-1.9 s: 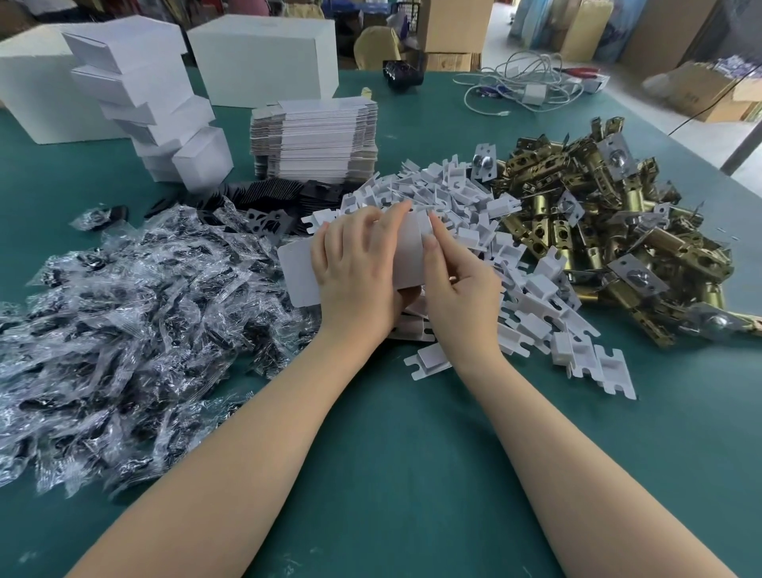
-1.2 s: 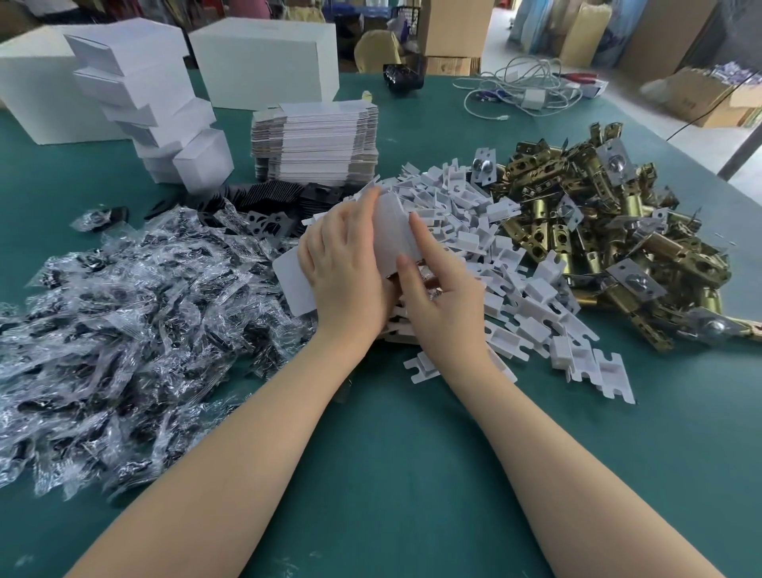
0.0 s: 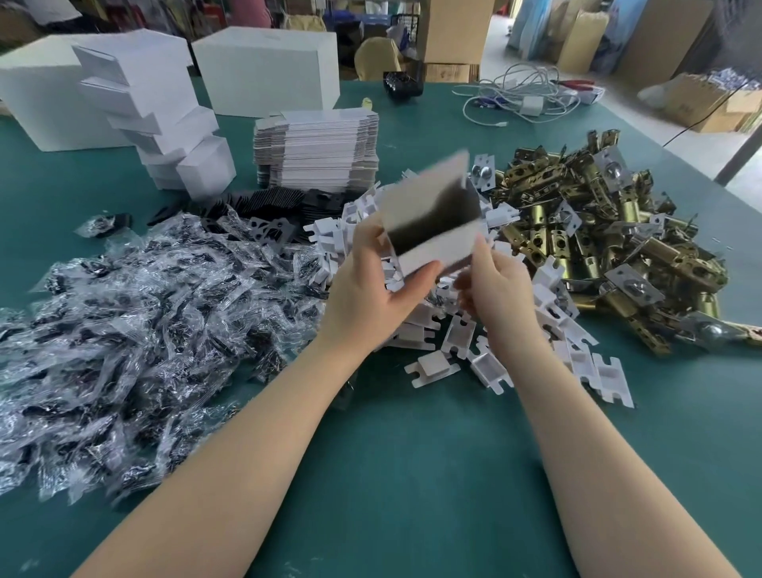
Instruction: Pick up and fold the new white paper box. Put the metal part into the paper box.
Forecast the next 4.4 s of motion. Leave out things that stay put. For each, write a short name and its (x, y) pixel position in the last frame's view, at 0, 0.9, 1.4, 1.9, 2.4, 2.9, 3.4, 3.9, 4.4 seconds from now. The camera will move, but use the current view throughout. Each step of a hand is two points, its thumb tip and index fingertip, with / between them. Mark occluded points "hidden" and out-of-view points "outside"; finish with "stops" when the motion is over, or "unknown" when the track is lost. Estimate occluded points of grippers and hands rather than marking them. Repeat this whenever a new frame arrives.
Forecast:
white paper box: (431, 226) (425, 240) (426, 241) (427, 240) (429, 241) (429, 245) (425, 245) (430, 244) (430, 240)
brass metal latch: (635, 318) (635, 318) (635, 318) (631, 298) (619, 227) (451, 142) (423, 201) hidden hidden
left hand: (432, 260)/(392, 218) (422, 264)/(404, 244) (424, 263)/(405, 243) (425, 262)/(406, 241) (425, 264)/(408, 243) (424, 272)/(407, 251) (424, 267)/(406, 246) (424, 271)/(408, 248) (396, 274)/(411, 218)
right hand: (472, 234)/(456, 278) (599, 227)/(611, 233) (641, 352)/(678, 323) (636, 315)/(652, 304) (632, 203)/(646, 199) (494, 118)/(488, 92) (410, 197)/(408, 183) (435, 170)/(431, 164) (413, 268)/(458, 213)

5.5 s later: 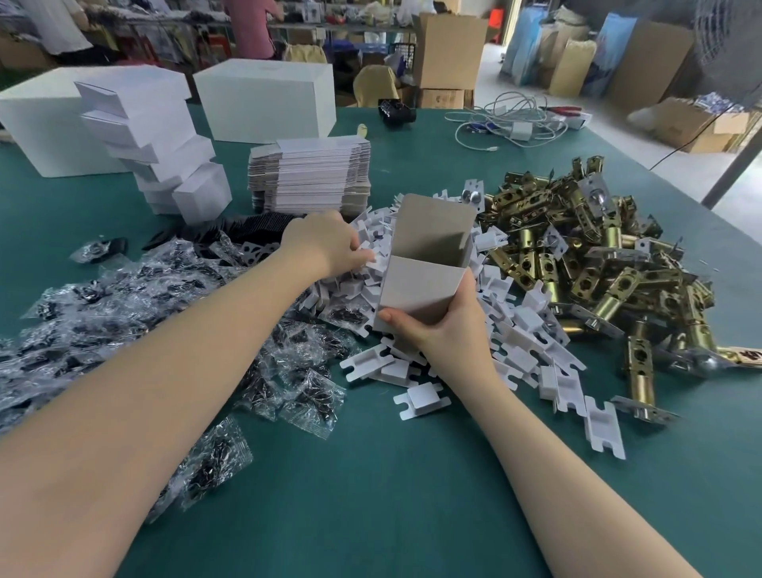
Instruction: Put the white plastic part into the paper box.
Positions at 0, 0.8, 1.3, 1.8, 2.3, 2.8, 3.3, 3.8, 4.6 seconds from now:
white paper box: (425, 269) (425, 270) (420, 286) (419, 285) (419, 280) (383, 271) (402, 272) (399, 277) (393, 288)
white plastic part: hidden (383, 86) (424, 175) (459, 249) (454, 245) (390, 207) (393, 222) (403, 242) hidden
left hand: (366, 250)/(344, 267) (370, 89)/(391, 59) (452, 248)/(466, 260) (457, 238)/(479, 242) (452, 232)/(465, 230) (384, 191)/(399, 181) (393, 209)/(407, 203) (400, 212)/(415, 220) (414, 213)/(389, 212)
right hand: (382, 313)/(431, 267) (383, 311)/(429, 270) (380, 309)/(428, 269) (381, 306)/(429, 265) (381, 312)/(425, 271) (379, 305)/(401, 242) (390, 309)/(413, 263) (388, 307)/(413, 264) (387, 307)/(407, 263)

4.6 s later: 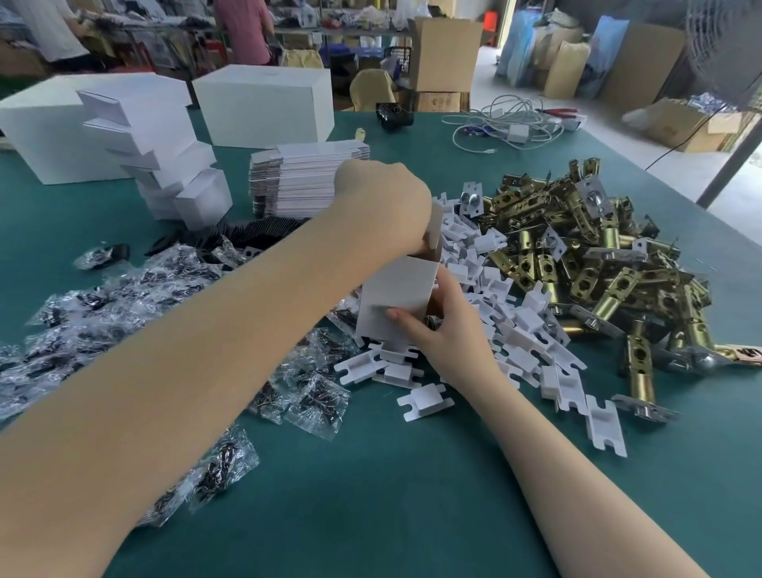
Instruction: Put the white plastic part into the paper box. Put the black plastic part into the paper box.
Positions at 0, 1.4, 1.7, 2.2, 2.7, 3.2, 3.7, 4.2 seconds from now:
black plastic plate: hidden hidden hidden hidden (275, 266) (275, 222) (376, 161) (398, 189)
left hand: (416, 216)/(392, 216) (271, 233)/(271, 212) (268, 229)/(262, 217) (278, 218)/(280, 213) (291, 266)/(288, 254) (291, 211)/(276, 211) (361, 151)/(382, 149) (407, 185)/(412, 166)

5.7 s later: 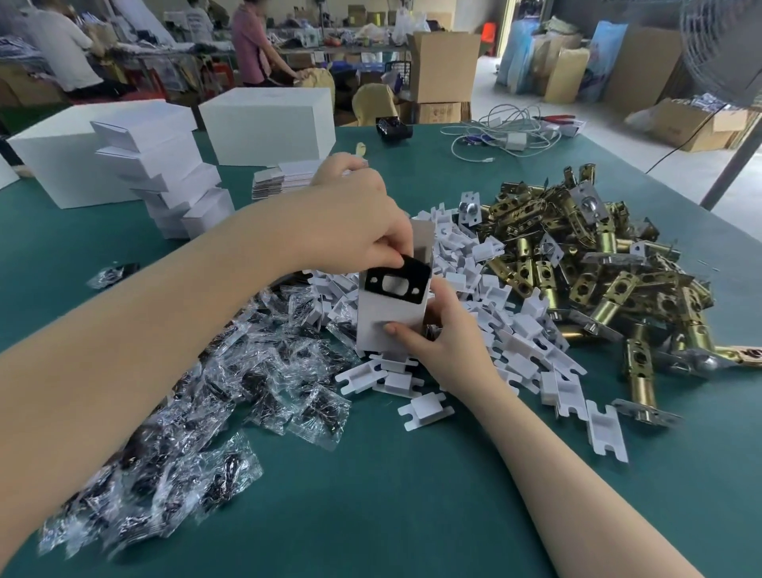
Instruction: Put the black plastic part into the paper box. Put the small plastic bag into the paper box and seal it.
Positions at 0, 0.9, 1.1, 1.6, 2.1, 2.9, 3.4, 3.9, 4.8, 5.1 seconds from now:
white paper box: (392, 310) (394, 303) (397, 302) (386, 295) (389, 299) (394, 301) (394, 295) (397, 294) (397, 295) (393, 308)
black plastic plate: (398, 280) (401, 267) (407, 268) (391, 250) (389, 252) hidden hidden hidden hidden hidden
small clear plastic bag of screws: hidden hidden hidden hidden hidden hidden (265, 315) (264, 302) (395, 242) (408, 262)
left hand: (406, 244)/(409, 252) (399, 245)/(401, 254) (407, 243)/(409, 247) (392, 227)/(399, 234) (387, 237)/(395, 244) (398, 264)/(408, 272) (280, 301)/(276, 293) (270, 278)/(274, 269) (397, 239)/(422, 210) (397, 260)/(411, 254)
right hand: (386, 324)/(404, 283) (386, 325)/(403, 284) (389, 319)/(405, 284) (389, 294)/(404, 265) (395, 294)/(408, 274) (392, 308)/(411, 279) (395, 308)/(413, 280) (396, 305)/(415, 279) (400, 305)/(414, 278) (398, 307)/(409, 282)

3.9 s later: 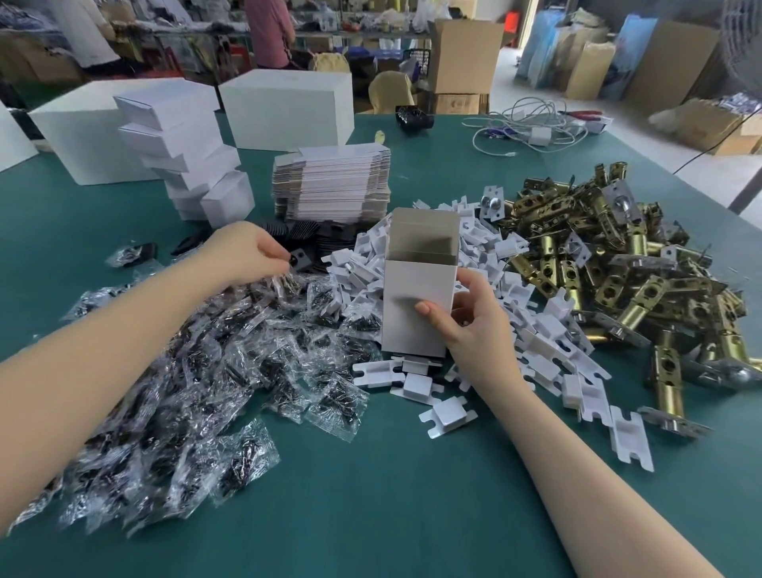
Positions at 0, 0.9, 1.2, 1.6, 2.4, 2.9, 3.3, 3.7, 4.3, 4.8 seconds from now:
white paper box: (419, 287) (419, 288) (415, 302) (416, 300) (419, 299) (420, 297) (422, 299) (422, 309) stops
small clear plastic bag of screws: (281, 288) (424, 233) (434, 255) (423, 251) hidden hidden hidden hidden hidden hidden
left hand: (289, 265)/(293, 255) (425, 231)/(453, 201) (422, 252)/(438, 246) (418, 253)/(427, 239) (428, 263)/(436, 255) (398, 278)/(390, 239) (403, 289)/(403, 254) (403, 269)/(414, 261) (397, 263)/(402, 251) (413, 269)/(412, 261)
right hand: (419, 298)/(439, 272) (422, 298)/(437, 272) (420, 300)/(432, 275) (411, 304)/(433, 277) (412, 306)/(433, 280) (415, 301)/(456, 243) (420, 306)/(437, 259) (453, 265)/(460, 243) (454, 258)/(448, 248) (450, 268)/(448, 263)

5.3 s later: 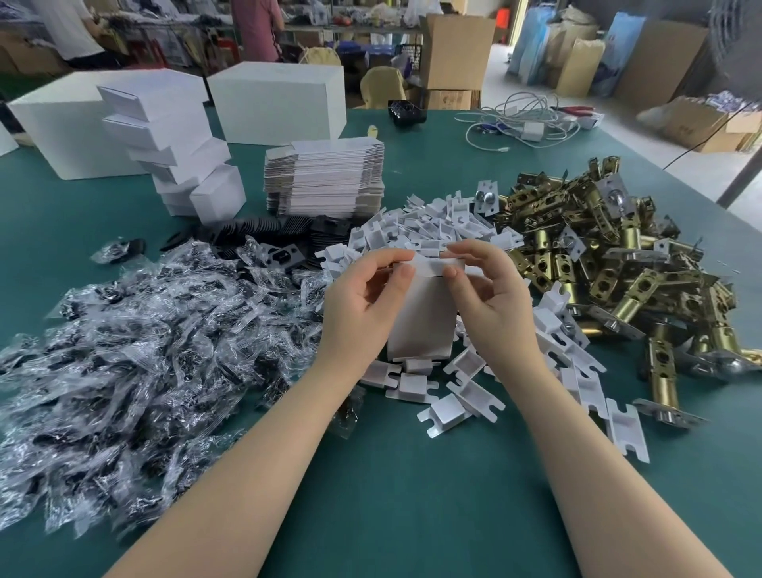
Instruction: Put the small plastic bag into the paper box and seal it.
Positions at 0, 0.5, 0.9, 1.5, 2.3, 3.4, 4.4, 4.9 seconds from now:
white paper box: (421, 309) (424, 311) (424, 313) (424, 313) (425, 316) (423, 310) (253, 77) (147, 23)
left hand: (405, 265)/(413, 252) (408, 271)/(411, 261) (410, 280)/(413, 268) (410, 273)/(412, 263) (415, 289)/(417, 282) (422, 301)/(406, 270) (224, 70)/(249, 90) (113, 51)/(115, 19)
right hand: (445, 263)/(447, 247) (450, 268)/(448, 265) (446, 273)/(451, 272) (445, 268)/(451, 268) (426, 299)/(450, 284) (464, 274)/(468, 272) (428, 295)/(433, 250) (416, 317)/(407, 288)

